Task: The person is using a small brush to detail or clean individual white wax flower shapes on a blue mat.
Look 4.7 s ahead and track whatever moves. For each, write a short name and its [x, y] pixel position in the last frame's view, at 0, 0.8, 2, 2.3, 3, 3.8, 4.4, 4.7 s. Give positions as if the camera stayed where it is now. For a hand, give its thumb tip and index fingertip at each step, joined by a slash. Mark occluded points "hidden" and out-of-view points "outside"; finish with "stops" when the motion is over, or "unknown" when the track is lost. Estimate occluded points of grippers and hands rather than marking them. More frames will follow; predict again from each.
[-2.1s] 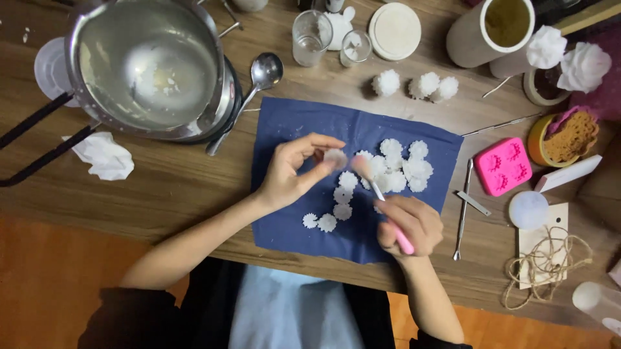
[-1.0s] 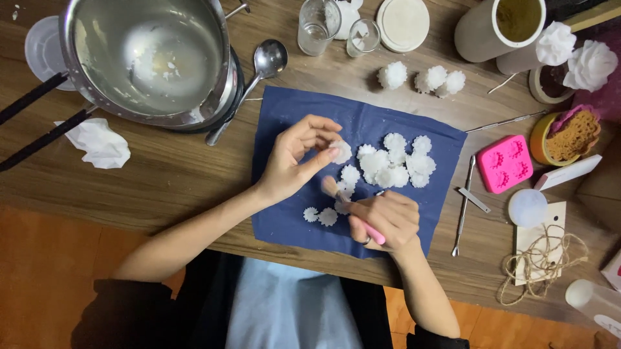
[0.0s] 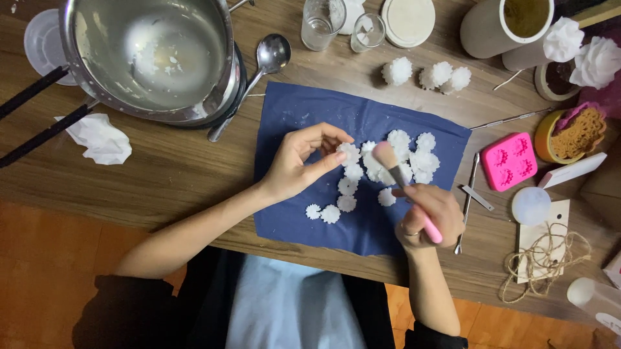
pink-handled brush: [408, 192] [366, 205] [356, 206] [408, 192] [398, 194] [379, 199] [402, 202] [376, 210]
white wax flower: [347, 154] [343, 152] [342, 153] [347, 159] [346, 150] [354, 155] [356, 172] [359, 176]
left hand: [345, 155]/[349, 141] [343, 156]/[346, 139] [345, 155]/[352, 142] [346, 158]/[346, 146] [341, 157]/[351, 139] [348, 166]/[361, 149] [352, 173]/[365, 158] [355, 186]/[368, 157]
right hand: [413, 205]/[402, 192] [369, 211]/[362, 202] [359, 214]/[353, 204] [410, 211]/[403, 192] [398, 211]/[392, 191] [380, 215]/[373, 199] [397, 223]/[392, 183] [351, 196]/[364, 168]

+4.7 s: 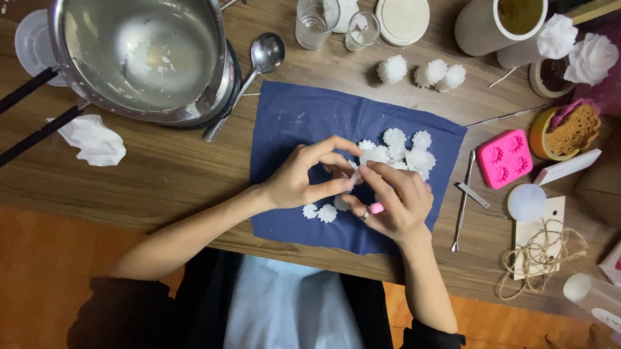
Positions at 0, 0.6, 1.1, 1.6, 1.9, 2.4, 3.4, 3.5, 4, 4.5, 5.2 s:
pink-handled brush: [373, 208] [372, 210] [476, 114] [453, 81] [471, 160] [370, 192] [371, 191] [366, 194] [381, 189] [374, 202] [376, 196]
white wax flower: [355, 174] [352, 172] [454, 94] [439, 70] stops
white wax flower: hidden hidden [352, 171] [348, 168] [341, 156] [342, 158] [339, 158] stops
left hand: [351, 184]/[364, 155] [350, 179]/[366, 164] [346, 177]/[355, 163] [343, 176]/[357, 161] [340, 166]/[349, 143] [338, 169]/[351, 147] [337, 162]/[353, 146] [335, 161]/[355, 145] [341, 158]/[355, 142] [342, 159]/[352, 154] [340, 157]/[349, 149]
right hand: [347, 194]/[359, 166] [349, 191]/[358, 172] [443, 106]/[467, 86] [435, 83]/[449, 57] [489, 138]/[470, 117] [357, 185]/[364, 187] [361, 183]/[361, 184] [355, 186]/[355, 188] [371, 179]/[369, 178] [359, 202]/[361, 196] [364, 190]/[363, 183]

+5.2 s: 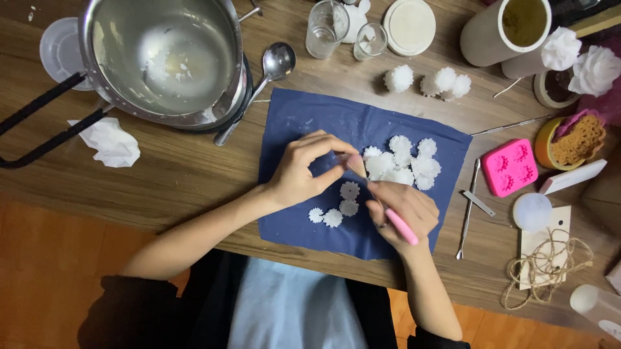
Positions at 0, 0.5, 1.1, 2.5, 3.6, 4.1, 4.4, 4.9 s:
pink-handled brush: [382, 200] [402, 193] [378, 195] [379, 197] [360, 213] [398, 191] [380, 197] [363, 203]
white wax flower: [345, 157] [344, 153] [346, 154] [344, 154] [344, 159] [341, 139] [346, 149] [346, 150]
left hand: [347, 161]/[356, 153] [346, 155]/[347, 143] [347, 156]/[352, 145] [346, 154]/[350, 143] [342, 151]/[352, 145] [340, 147]/[344, 125] [350, 161]/[355, 137] [348, 160]/[356, 142]
right hand: [370, 193]/[370, 187] [388, 183]/[386, 178] [365, 184]/[369, 182] [361, 186]/[363, 182] [343, 206]/[343, 197] [384, 182]/[386, 173] [365, 185]/[368, 174] [347, 195]/[346, 192]

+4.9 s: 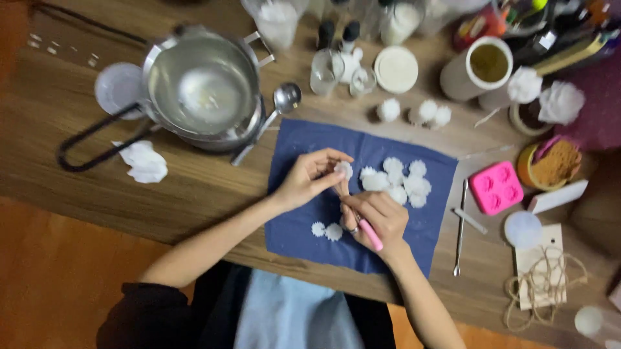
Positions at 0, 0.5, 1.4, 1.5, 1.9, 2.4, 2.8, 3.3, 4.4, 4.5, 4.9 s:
pink-handled brush: [357, 215] [372, 215] [345, 277] [348, 278] [349, 276] [394, 254] [429, 221] [406, 227] [381, 213] [385, 209] [375, 221]
white wax flower: [343, 171] [343, 172] [452, 120] stops
white wax flower: [348, 208] [348, 208] [348, 208] [348, 208] [348, 208] [348, 208] [354, 213] [344, 189] [352, 185] stops
left hand: [344, 179]/[351, 163] [345, 179]/[350, 162] [452, 132]/[462, 112] [452, 130]/[460, 112] [455, 130]/[459, 113] [384, 165]/[387, 153] [354, 226]/[359, 205] [351, 179]/[356, 177] [349, 185]/[367, 171] [350, 182]/[367, 170] [355, 183]/[366, 178]
right hand: [343, 207]/[343, 205] [355, 204]/[356, 200] [330, 276]/[345, 274] [335, 275]/[351, 274] [338, 271]/[353, 273] [393, 260]/[369, 240] [431, 213]/[406, 203] [400, 214]/[393, 208] [367, 200]/[369, 197] [375, 194]/[373, 193] [363, 209]/[364, 208]

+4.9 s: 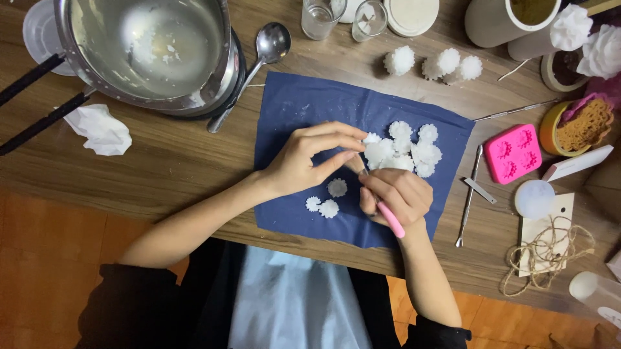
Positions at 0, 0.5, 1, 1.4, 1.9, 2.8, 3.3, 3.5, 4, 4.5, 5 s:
pink-handled brush: [376, 197] [381, 184] [385, 186] [391, 178] [404, 168] [407, 169] [370, 187] [383, 178] [398, 176] [398, 180] [380, 183]
left hand: [354, 152]/[368, 147] [347, 155]/[363, 122] [348, 154]/[368, 128] [350, 155]/[366, 130] [351, 154]/[364, 126] [349, 153]/[365, 125] [342, 152]/[367, 129] [346, 146]/[363, 123] [343, 143]/[349, 109] [341, 139]/[356, 129] [348, 142]/[354, 135]
right hand: [363, 183]/[363, 181] [367, 174]/[366, 172] [372, 172]/[370, 173] [380, 164]/[376, 165] [394, 160]/[393, 152] [393, 158]/[389, 159] [361, 177]/[359, 173] [367, 164]/[372, 164] [374, 170]/[377, 163] [375, 164]/[375, 160] [363, 166]/[364, 164]

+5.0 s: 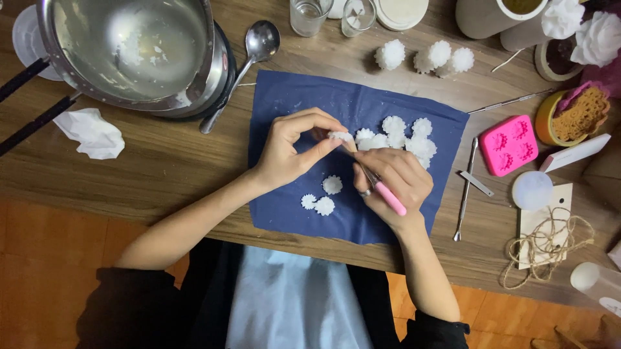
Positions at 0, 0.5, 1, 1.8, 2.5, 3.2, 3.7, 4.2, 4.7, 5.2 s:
pink-handled brush: [374, 178] [374, 183] [388, 183] [379, 182] [368, 194] [328, 204] [339, 206] [335, 206] [333, 204] [332, 200]
white wax flower: [341, 137] [340, 138] [340, 148] [339, 141] [338, 136] [437, 93] [462, 57] [405, 56] [414, 50] [407, 60]
left hand: [340, 138]/[347, 131] [338, 140]/[347, 132] [343, 147]/[355, 142] [339, 144]/[347, 131] [337, 138]/[342, 122] [430, 106]/[449, 77] [459, 69]/[473, 40] [399, 65]/[412, 40] [410, 57]/[411, 47] [400, 72]/[405, 47]
right hand: [356, 162]/[358, 160] [354, 166]/[356, 164] [367, 164]/[371, 164] [359, 166]/[362, 165] [351, 180]/[349, 171] [317, 216]/[321, 201] [328, 209]/[329, 198] [325, 206]/[326, 198] [325, 205]/[323, 197] [325, 199]/[320, 192]

